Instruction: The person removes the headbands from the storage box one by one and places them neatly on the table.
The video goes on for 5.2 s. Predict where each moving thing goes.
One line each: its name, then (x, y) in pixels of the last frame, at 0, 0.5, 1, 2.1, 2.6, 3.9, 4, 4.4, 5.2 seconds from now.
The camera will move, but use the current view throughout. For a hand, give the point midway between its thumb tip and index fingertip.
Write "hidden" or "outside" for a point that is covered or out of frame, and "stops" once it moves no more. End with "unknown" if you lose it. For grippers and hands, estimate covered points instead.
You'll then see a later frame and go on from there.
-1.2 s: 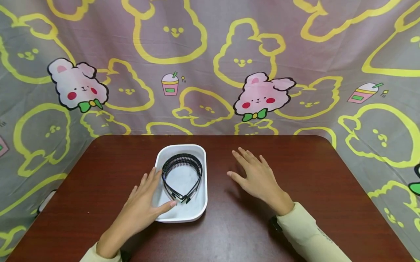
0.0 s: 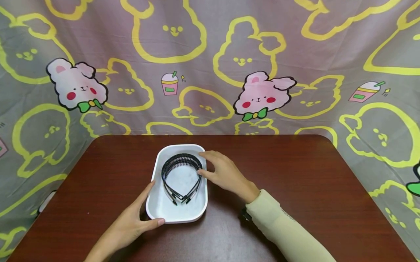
right hand: (197, 164) (190, 160) (186, 157) (185, 155) (186, 155) stops

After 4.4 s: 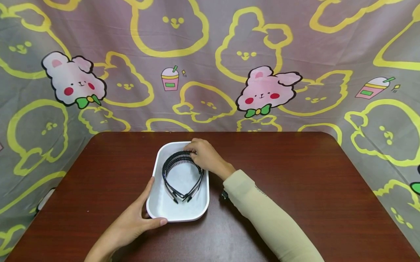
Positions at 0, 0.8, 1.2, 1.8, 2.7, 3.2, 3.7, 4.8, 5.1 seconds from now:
black wavy headband: (183, 151) (184, 149) (186, 147) (190, 142) (205, 135) (212, 132) (218, 130) (226, 129) (227, 130)
right hand: (187, 152) (187, 150) (189, 147) (194, 143) (211, 135) (218, 132) (225, 130) (235, 129) (235, 131)

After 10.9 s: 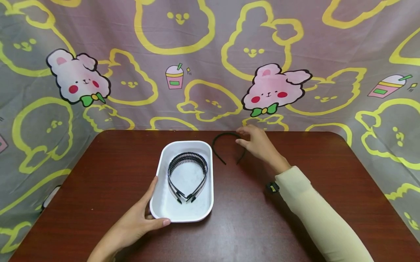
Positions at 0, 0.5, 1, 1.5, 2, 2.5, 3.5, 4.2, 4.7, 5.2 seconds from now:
right hand: (236, 137) (233, 141) (229, 144) (222, 148) (215, 150) (206, 152) (195, 153) (191, 153) stops

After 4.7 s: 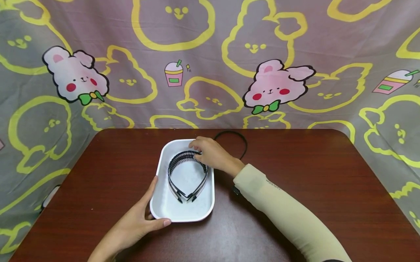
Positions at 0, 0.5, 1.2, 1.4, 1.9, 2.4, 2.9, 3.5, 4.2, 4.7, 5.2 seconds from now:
black headband with blue decorations: (188, 151) (188, 151) (188, 150) (189, 149) (191, 146) (197, 144) (203, 141) (214, 139) (229, 133) (239, 132) (249, 129)
right hand: (191, 153) (191, 153) (190, 151) (190, 150) (192, 146) (196, 144) (202, 142) (215, 140) (230, 135) (242, 133) (252, 130)

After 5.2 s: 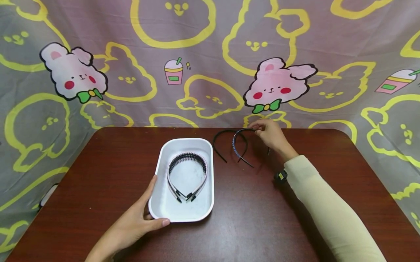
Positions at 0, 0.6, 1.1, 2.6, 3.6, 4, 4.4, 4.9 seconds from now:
black headband with blue decorations: (249, 129) (257, 128) (263, 127) (265, 131) stops
right hand: (253, 129) (261, 127) (266, 128) (269, 132) (269, 132) (269, 132) (270, 130) (268, 128)

